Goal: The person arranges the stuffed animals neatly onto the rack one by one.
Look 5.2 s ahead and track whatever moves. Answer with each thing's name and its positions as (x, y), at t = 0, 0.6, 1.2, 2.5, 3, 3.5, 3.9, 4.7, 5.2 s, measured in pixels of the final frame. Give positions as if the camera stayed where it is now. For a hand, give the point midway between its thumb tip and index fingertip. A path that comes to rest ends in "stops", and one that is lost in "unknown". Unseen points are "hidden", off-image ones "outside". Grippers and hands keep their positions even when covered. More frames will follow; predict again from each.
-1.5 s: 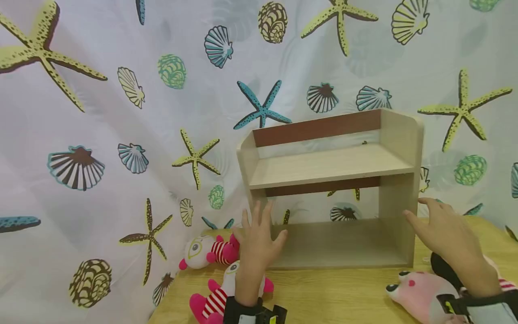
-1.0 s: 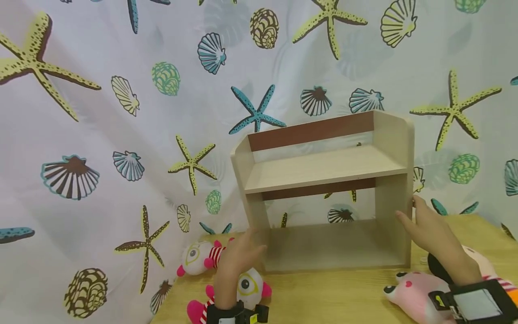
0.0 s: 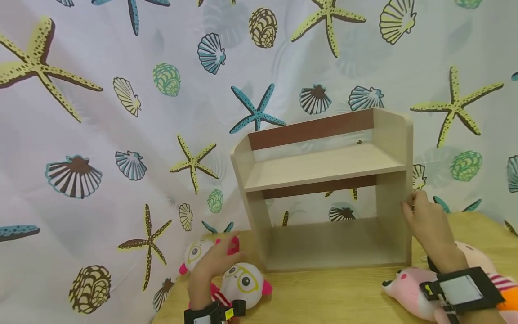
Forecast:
pink and white panda plush with yellow glasses: (233, 290) (233, 290) (238, 290) (263, 266) (282, 256) (295, 246) (302, 240) (297, 226) (296, 221)
left hand: (246, 239) (236, 260) (243, 271) (265, 246) (280, 235) (287, 227) (290, 222) (287, 208) (285, 204)

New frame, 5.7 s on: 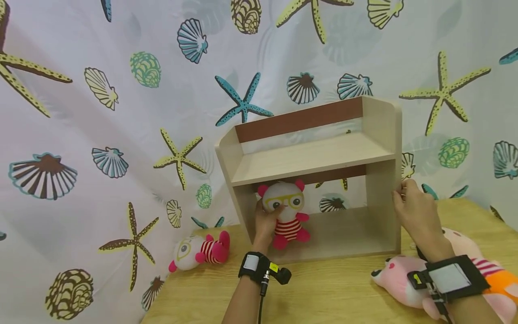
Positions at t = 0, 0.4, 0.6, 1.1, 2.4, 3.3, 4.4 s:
left hand: (275, 198) (275, 199) (274, 198) (272, 197) (266, 195) (260, 208) (200, 237)

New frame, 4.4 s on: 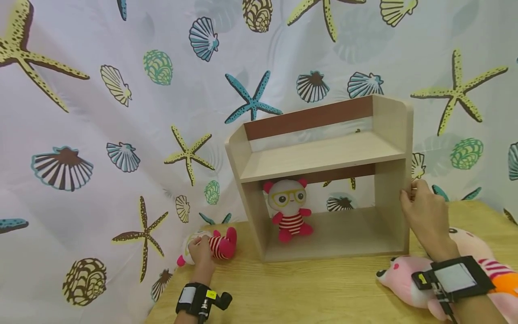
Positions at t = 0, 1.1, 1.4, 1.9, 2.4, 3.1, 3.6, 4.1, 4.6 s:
pink and white panda plush with yellow glasses: (208, 245) (208, 245) (207, 245) (210, 241) (209, 227) (220, 211) (273, 211) (317, 215) (345, 214)
left hand: (208, 232) (195, 245) (196, 244) (198, 237) (197, 219) (205, 202) (256, 201) (300, 204) (327, 202)

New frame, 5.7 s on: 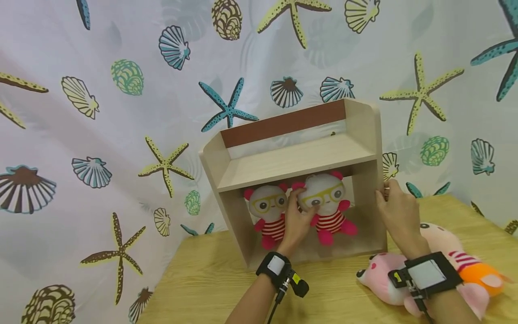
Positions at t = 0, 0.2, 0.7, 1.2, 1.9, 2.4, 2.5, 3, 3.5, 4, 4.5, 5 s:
left hand: (312, 194) (311, 194) (312, 193) (316, 195) (315, 193) (315, 191) (316, 191) (316, 190) (314, 188) (309, 193) (292, 195) (248, 188)

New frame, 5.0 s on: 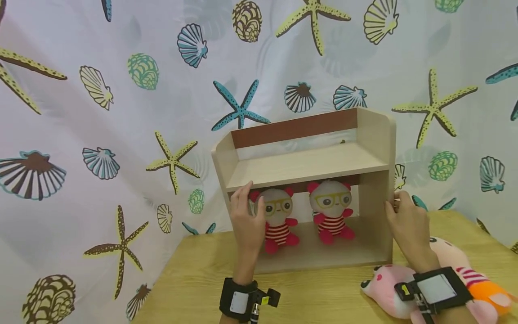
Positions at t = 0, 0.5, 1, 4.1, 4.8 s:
light pink frog plush: (397, 294) (397, 294) (397, 294) (394, 294) (362, 243)
left hand: (260, 189) (235, 189) (234, 195) (234, 200) (234, 200)
right hand: (385, 198) (385, 198) (385, 198) (371, 263) (353, 217)

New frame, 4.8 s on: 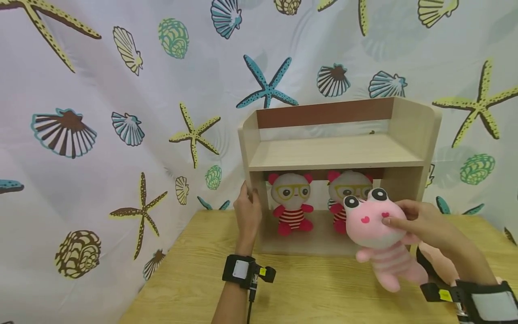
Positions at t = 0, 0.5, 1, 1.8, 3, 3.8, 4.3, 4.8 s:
light pink frog plush: (383, 239) (359, 219) (346, 182) (323, 123) (293, 115) (280, 112) (274, 115) (274, 115)
right hand: (379, 213) (366, 196) (358, 162) (339, 106) (302, 99) (288, 98) (282, 102) (283, 104)

